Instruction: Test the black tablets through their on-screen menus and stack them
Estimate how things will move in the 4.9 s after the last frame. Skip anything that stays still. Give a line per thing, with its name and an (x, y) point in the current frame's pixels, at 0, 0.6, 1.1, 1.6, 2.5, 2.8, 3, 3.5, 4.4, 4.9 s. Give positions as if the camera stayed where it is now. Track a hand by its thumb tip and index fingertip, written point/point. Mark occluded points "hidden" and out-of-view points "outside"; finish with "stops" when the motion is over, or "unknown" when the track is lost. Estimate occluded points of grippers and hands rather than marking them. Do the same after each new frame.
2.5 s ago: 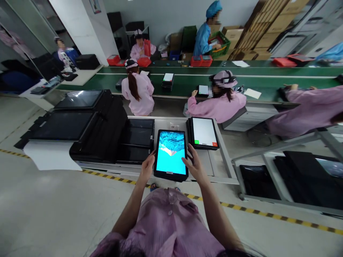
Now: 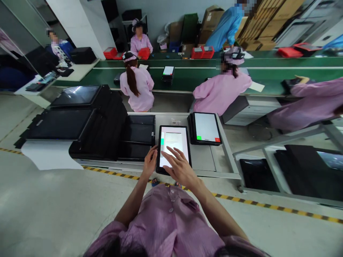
left hand: (156, 150)/(159, 148) (154, 148)/(158, 146) (154, 147)/(158, 146) (156, 142)/(159, 141) (161, 144)/(161, 140) (164, 145)/(162, 139) (161, 143)/(161, 139) (160, 142)/(162, 139) (155, 141)/(160, 140) (155, 141)/(159, 139)
right hand: (164, 166)/(159, 153) (165, 166)/(161, 152) (172, 158)/(168, 148) (188, 151)/(185, 143) (179, 151)/(175, 143) (184, 151)/(179, 141) (184, 147)/(181, 141) (179, 147)/(176, 141) (180, 141)/(177, 133) (189, 141)/(189, 132)

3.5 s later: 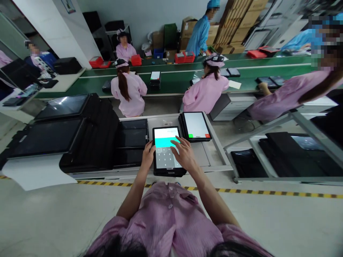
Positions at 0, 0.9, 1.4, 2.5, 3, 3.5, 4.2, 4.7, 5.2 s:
black tablet: (168, 150) (168, 151) (169, 151) (168, 150) (168, 150) (169, 150) (168, 151) (176, 150) (185, 139)
left hand: (155, 145)/(156, 141) (150, 145)/(154, 142) (150, 144)/(153, 142) (149, 144)/(153, 142) (149, 144)/(153, 142) (149, 144)/(153, 142) (150, 144)/(153, 142) (158, 141)/(161, 147) (155, 144)/(152, 142)
right hand: (173, 147)/(170, 142) (173, 141)/(170, 134) (181, 140)/(181, 131) (175, 139)/(171, 135) (180, 140)/(178, 133) (181, 142)/(177, 136) (179, 143)/(173, 138) (186, 145)/(183, 143) unknown

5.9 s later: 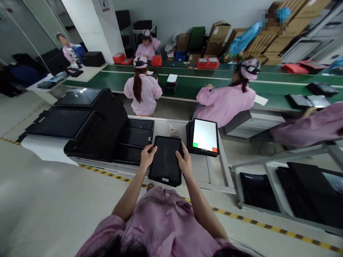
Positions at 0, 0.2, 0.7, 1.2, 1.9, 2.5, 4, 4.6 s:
left hand: (156, 146)/(155, 145) (156, 146)/(155, 145) (153, 153)/(154, 154) (152, 163)/(153, 161) (158, 180)/(153, 161) (157, 177)/(154, 160) (150, 156)/(153, 156) (149, 162)/(153, 162)
right hand: (176, 151)/(181, 142) (177, 150)/(181, 142) (177, 150)/(181, 142) (175, 162)/(182, 150) (177, 166)/(184, 154) (171, 169)/(184, 156) (174, 156)/(172, 149) (177, 160)/(183, 149)

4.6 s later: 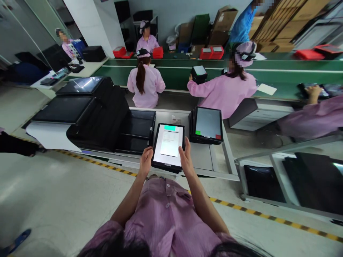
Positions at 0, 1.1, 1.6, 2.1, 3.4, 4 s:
left hand: (152, 149)/(155, 150) (153, 150)/(155, 153) (153, 147)/(155, 150) (155, 143)/(157, 142) (156, 144)/(156, 141) (157, 145)/(156, 141)
right hand: (179, 147)/(185, 137) (173, 157)/(185, 141) (173, 155)/(185, 141) (170, 162)/(185, 143) (174, 156)/(185, 142) (174, 156)/(185, 142)

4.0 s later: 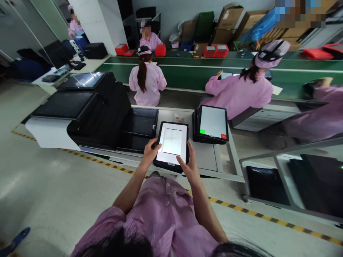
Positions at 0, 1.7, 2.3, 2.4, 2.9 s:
right hand: (178, 156)/(189, 141) (183, 143)/(179, 139) (169, 152)/(165, 144) (173, 150)/(169, 141) (179, 145)/(178, 139)

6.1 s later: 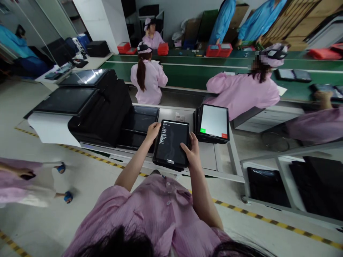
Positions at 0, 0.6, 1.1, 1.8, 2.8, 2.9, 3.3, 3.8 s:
black tablet: (173, 143) (173, 143) (173, 143) (173, 142) (172, 143) (173, 144) (175, 143) (221, 118)
left hand: (162, 122)/(163, 125) (163, 123)/(163, 124) (162, 124)/(163, 124) (161, 127)/(162, 128) (160, 132)/(161, 139) (159, 135)/(160, 142) (159, 134)/(162, 141) (159, 139)/(160, 140)
right hand: (183, 142)/(191, 132) (184, 142)/(190, 133) (185, 142)/(190, 133) (185, 142)/(190, 133) (193, 146)/(194, 140) (195, 144)/(195, 140) (187, 135)/(187, 134) (232, 111)/(232, 109)

